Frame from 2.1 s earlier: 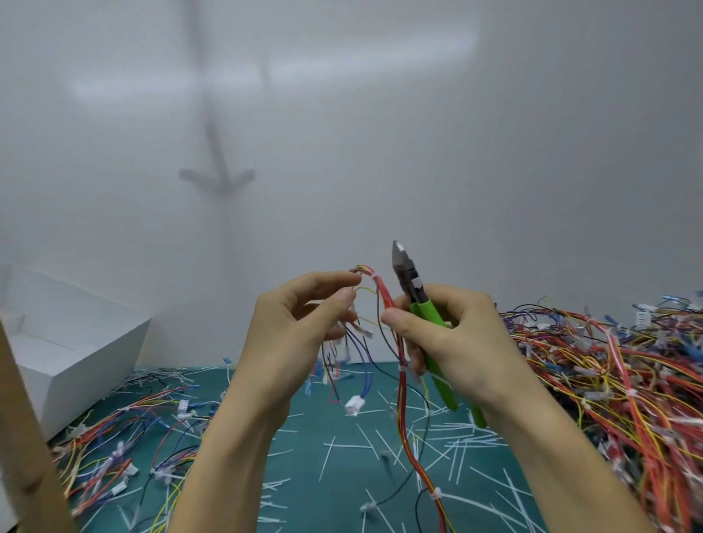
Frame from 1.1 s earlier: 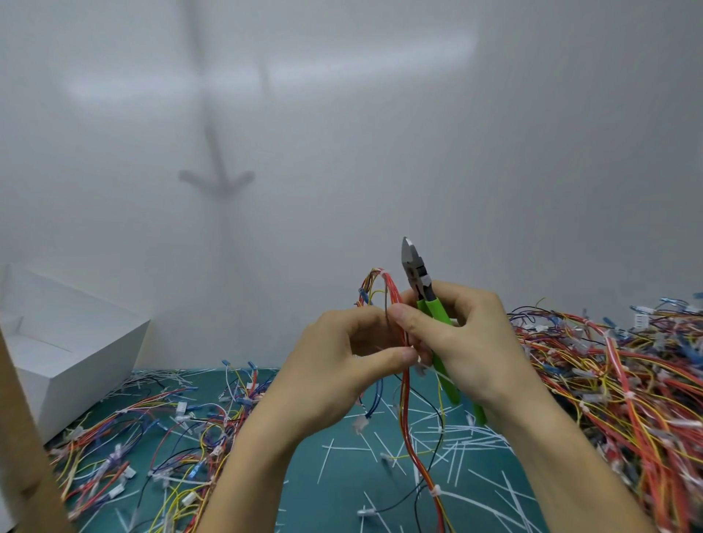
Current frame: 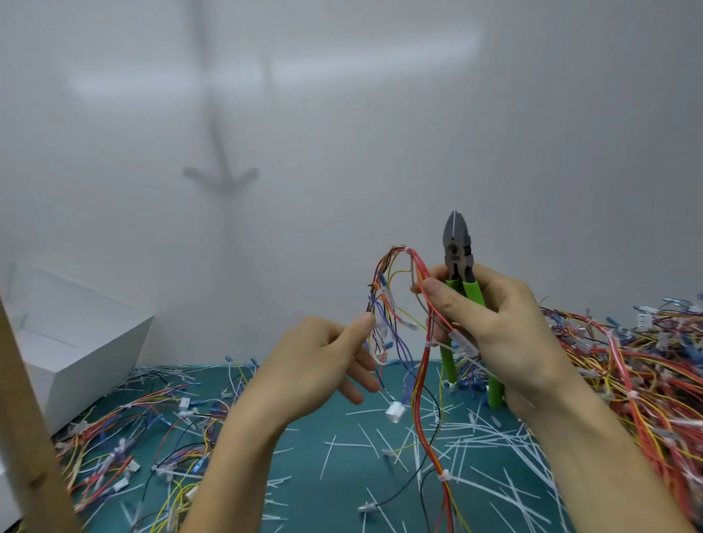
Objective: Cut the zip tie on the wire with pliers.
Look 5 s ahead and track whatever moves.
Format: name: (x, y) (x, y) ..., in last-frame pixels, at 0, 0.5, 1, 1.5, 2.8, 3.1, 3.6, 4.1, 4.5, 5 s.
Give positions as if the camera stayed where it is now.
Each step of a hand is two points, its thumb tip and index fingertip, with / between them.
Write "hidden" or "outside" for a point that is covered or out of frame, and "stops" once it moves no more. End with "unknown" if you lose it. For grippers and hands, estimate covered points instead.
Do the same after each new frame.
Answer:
green-handled cutting pliers: (464, 288) (439, 301) (441, 302) (453, 292) (416, 395) (413, 429) (423, 459) (425, 462) (429, 468) (426, 470)
multicolored wire harness: (428, 344) (414, 356) (416, 361) (422, 348) (383, 370) (385, 401) (400, 439) (403, 443) (405, 446) (404, 450)
left hand: (372, 313)/(372, 372) (421, 304)/(425, 319) (404, 351)/(420, 332) (424, 359)/(421, 343) (381, 360)/(385, 355) (383, 402)/(390, 396) (397, 434)/(404, 431) (400, 441)/(409, 441) (403, 443)/(413, 447) (402, 447)/(409, 448)
right hand: (429, 286)/(414, 285) (397, 307)/(395, 309) (395, 303)/(401, 310) (412, 283)/(411, 292) (386, 372)/(401, 413) (392, 414)/(414, 462) (408, 454)/(414, 505) (414, 463)/(418, 514) (415, 466)/(428, 530) (414, 469)/outside

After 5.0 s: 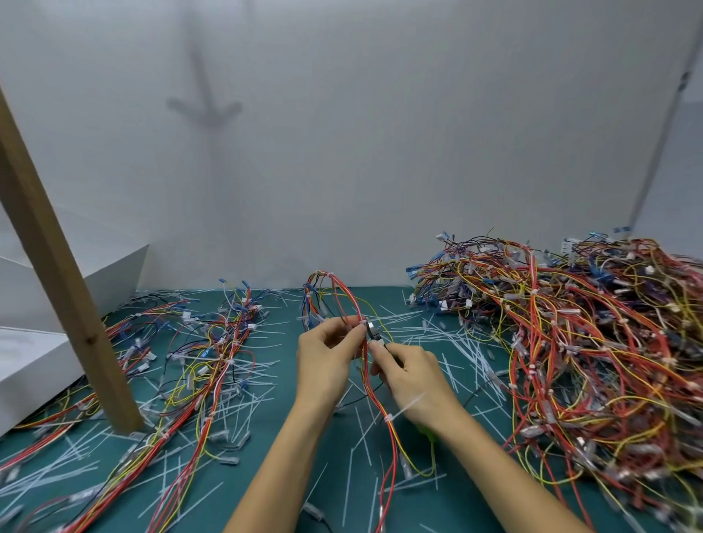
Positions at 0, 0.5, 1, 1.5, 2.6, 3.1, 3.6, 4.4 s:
green-handled cutting pliers: (379, 340) (378, 339) (377, 338) (376, 338) (417, 354) (397, 355) (416, 336) (436, 330)
multicolored wire harness: (364, 327) (362, 327) (362, 329) (362, 328) (349, 319) (356, 316) (371, 305) (393, 305)
left hand: (363, 327)/(368, 326) (362, 328)/(366, 324) (360, 329)/(361, 323) (359, 328)/(362, 323) (347, 317)/(349, 314) (349, 317)/(355, 310) (345, 320)/(359, 330) (427, 372)/(424, 370)
right hand: (370, 339)/(377, 378) (371, 339)/(376, 377) (370, 339)/(375, 377) (370, 340)/(375, 378) (401, 315)/(393, 341) (366, 358)/(374, 367) (385, 331)/(389, 343) (411, 314)/(412, 334)

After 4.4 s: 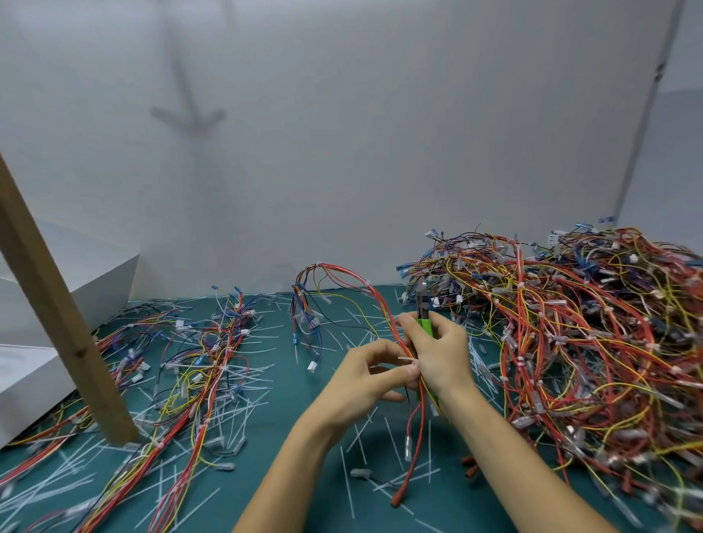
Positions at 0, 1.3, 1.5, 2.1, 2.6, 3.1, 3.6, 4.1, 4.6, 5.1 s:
green-handled cutting pliers: (426, 327) (386, 356) (387, 355) (378, 347) (386, 352) (379, 346) (380, 346) (375, 346) (373, 348) (386, 355)
multicolored wire harness: (382, 304) (310, 298) (311, 297) (306, 303) stops
left hand: (418, 369)/(415, 367) (348, 325)/(343, 333) (354, 325)/(349, 330) (353, 326)/(354, 328) (353, 329)/(356, 332) (353, 329)/(356, 333) (353, 329)/(354, 334) stops
right hand: (400, 313)/(402, 332) (355, 345)/(366, 366) (358, 342)/(369, 364) (361, 338)/(365, 373) (359, 340)/(372, 371) (361, 337)/(371, 375) (361, 339)/(371, 375) (359, 340)/(370, 379) (360, 343)/(368, 381) (360, 343)/(372, 374)

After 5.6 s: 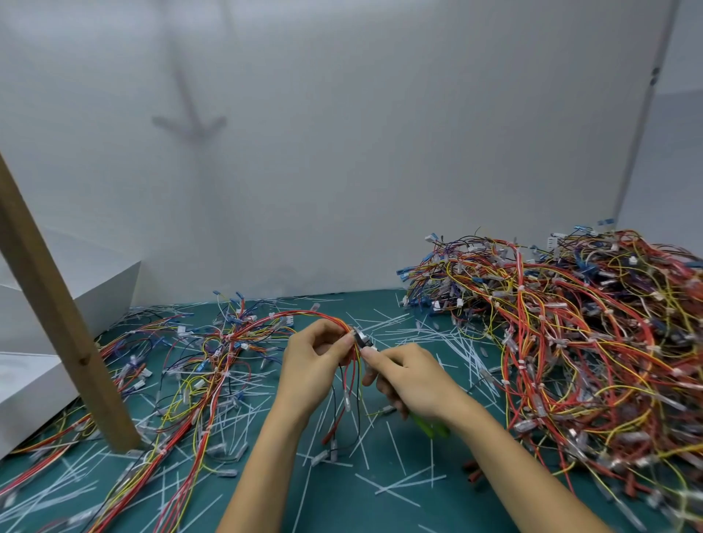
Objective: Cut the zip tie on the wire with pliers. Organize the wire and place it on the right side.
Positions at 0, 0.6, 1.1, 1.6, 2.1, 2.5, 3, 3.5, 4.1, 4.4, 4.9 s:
green-handled cutting pliers: (375, 353) (391, 354) (393, 356) (391, 357) (391, 357) (390, 358) (391, 359) (395, 384) (414, 361) (434, 374) (430, 378)
multicolored wire harness: (305, 312) (304, 313) (304, 312) (307, 309) (308, 309) (309, 307) (308, 306) (308, 306) (304, 301) (312, 302) (320, 301)
left hand: (352, 336)/(350, 341) (352, 333)/(352, 330) (347, 327)/(350, 330) (352, 327)/(352, 333) (353, 329)/(354, 334) (355, 331)/(354, 337) (356, 331)/(355, 339) (355, 332)/(355, 340) (345, 333)/(338, 345) (348, 340)/(336, 349) (351, 347)/(348, 353)
right hand: (362, 346)/(368, 384) (363, 354)/(382, 365) (363, 352)/(384, 362) (362, 351)/(381, 371) (364, 350)/(382, 371) (366, 352)/(380, 377) (366, 355)/(380, 381) (367, 355)/(373, 386) (400, 351)/(420, 338) (400, 358)/(423, 344) (381, 319)/(372, 327)

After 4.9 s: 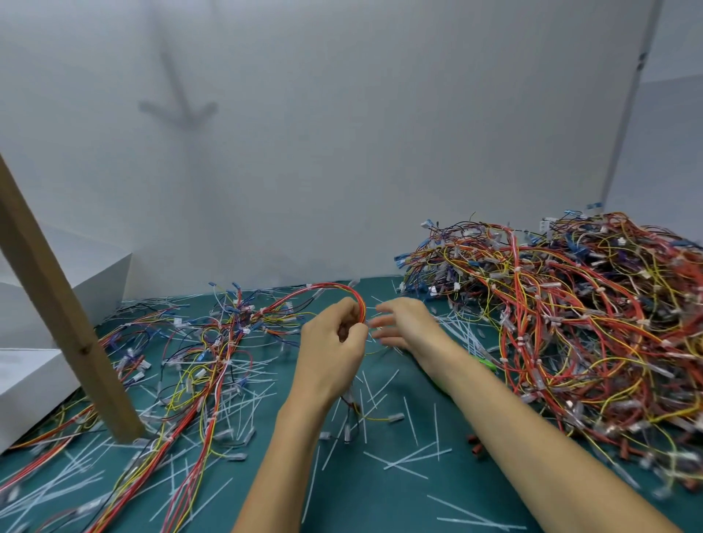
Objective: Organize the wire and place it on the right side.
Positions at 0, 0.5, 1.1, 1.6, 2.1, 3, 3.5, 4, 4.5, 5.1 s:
multicolored wire harness: (324, 285) (322, 258) (333, 288) (332, 260) (354, 280) (378, 251) (368, 253) (384, 243) (411, 230) (413, 230)
left hand: (356, 330)/(354, 335) (358, 332)/(371, 332) (271, 239)/(287, 237) (309, 189)/(312, 187) (367, 262)/(368, 252) (383, 210)/(382, 184) (355, 201)/(356, 166) (351, 241)/(343, 210) (363, 272)/(360, 270) (388, 282)/(377, 286)
right hand: (382, 303)/(373, 312) (323, 250)/(322, 257) (357, 301)/(346, 296) (362, 253)/(356, 218) (348, 175)/(346, 164) (364, 122)/(349, 132) (353, 208)/(348, 204) (373, 189)/(372, 185) (424, 159)/(419, 160) (429, 158)/(424, 157)

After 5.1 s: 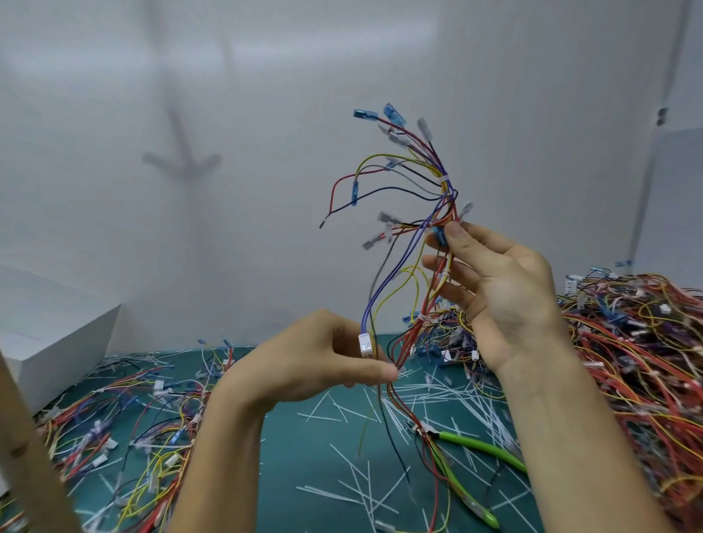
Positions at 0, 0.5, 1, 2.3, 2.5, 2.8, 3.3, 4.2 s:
green-handled cutting pliers: (454, 454) (454, 454) (454, 454) (380, 389) (375, 388) (376, 388) (373, 388) (415, 385)
multicolored wire harness: (426, 308) (380, 360) (331, 398) (355, 407) stops
left hand: (397, 371)/(382, 372) (286, 340)/(288, 340) (309, 339)/(313, 345) (340, 374)/(330, 363) (340, 372)/(330, 360) (335, 370)/(326, 359) (343, 375)/(334, 361) (317, 391)/(322, 380)
right hand: (445, 225)/(439, 224) (394, 303)/(389, 308) (439, 414)/(442, 400) (368, 391)/(370, 381) (366, 389)/(368, 385) (366, 388)/(367, 387) (364, 386)/(364, 390) (406, 379)/(421, 376)

